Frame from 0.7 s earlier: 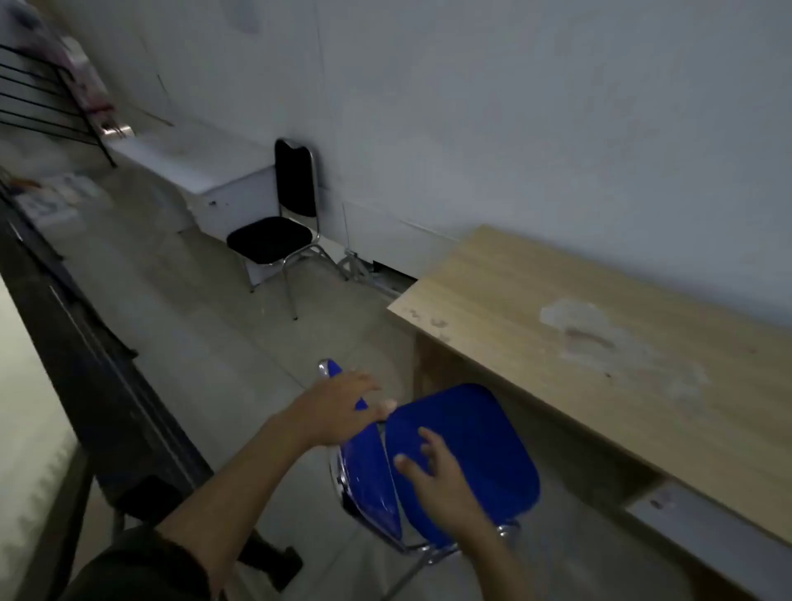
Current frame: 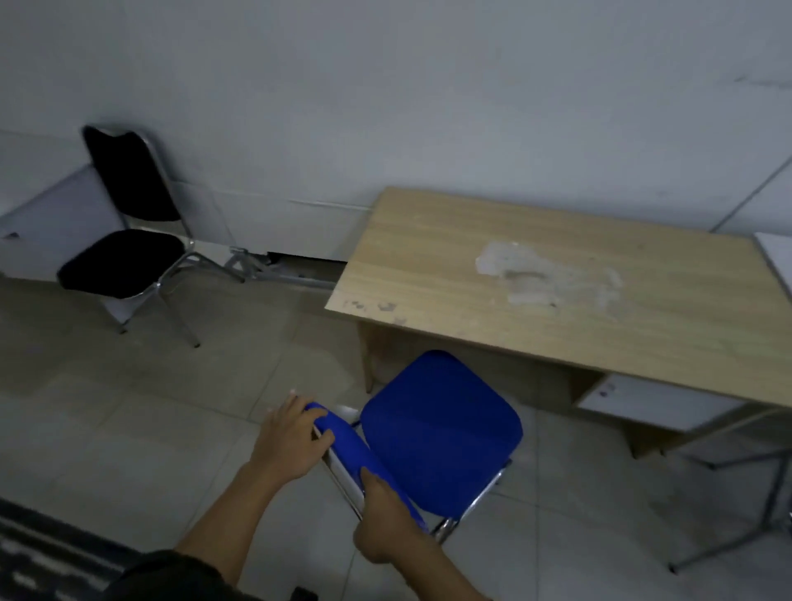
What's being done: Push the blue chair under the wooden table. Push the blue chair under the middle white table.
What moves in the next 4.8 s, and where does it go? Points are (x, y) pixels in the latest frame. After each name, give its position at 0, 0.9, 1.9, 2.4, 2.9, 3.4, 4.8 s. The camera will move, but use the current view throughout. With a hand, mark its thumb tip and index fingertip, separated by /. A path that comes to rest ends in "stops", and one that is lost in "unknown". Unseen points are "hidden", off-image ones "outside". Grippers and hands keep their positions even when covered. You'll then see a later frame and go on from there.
blue chair with chrome frame: (423, 446) (500, 445) (508, 376) (503, 357) (441, 373) stops
blue chair with chrome frame: (761, 508) (761, 508) (761, 508) (761, 508) (761, 508) (761, 508) outside
left hand: (328, 429)/(323, 413) (509, 506)/(451, 472) (506, 378)/(467, 372) (504, 340)/(468, 340) (642, 381)/(620, 371) outside outside
right hand: (366, 524)/(366, 468) (555, 541)/(574, 498) (536, 385)/(555, 392) (529, 349)/(548, 356) (650, 382)/(667, 370) outside outside

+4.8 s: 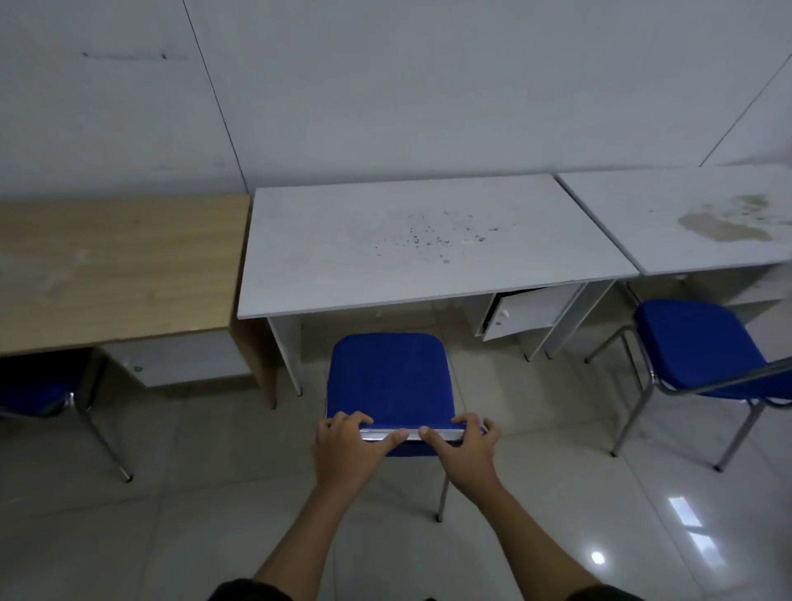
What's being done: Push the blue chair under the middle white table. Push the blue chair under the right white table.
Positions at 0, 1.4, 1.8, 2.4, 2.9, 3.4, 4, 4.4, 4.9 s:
blue chair with chrome frame: (390, 394) (391, 355) (393, 355) (361, 348) stops
blue chair with chrome frame: (705, 353) (705, 353) (705, 353) (705, 353) (705, 353) (705, 353) (699, 358) (706, 361) (723, 364)
left hand: (407, 430)/(374, 424) (408, 294)/(385, 301) (406, 275)/(385, 287) (525, 271)/(517, 271) outside/(776, 291) outside outside outside outside
right hand: (422, 431)/(449, 422) (422, 300)/(440, 297) (420, 286)/(436, 284) (532, 269)/(537, 264) outside outside outside outside outside

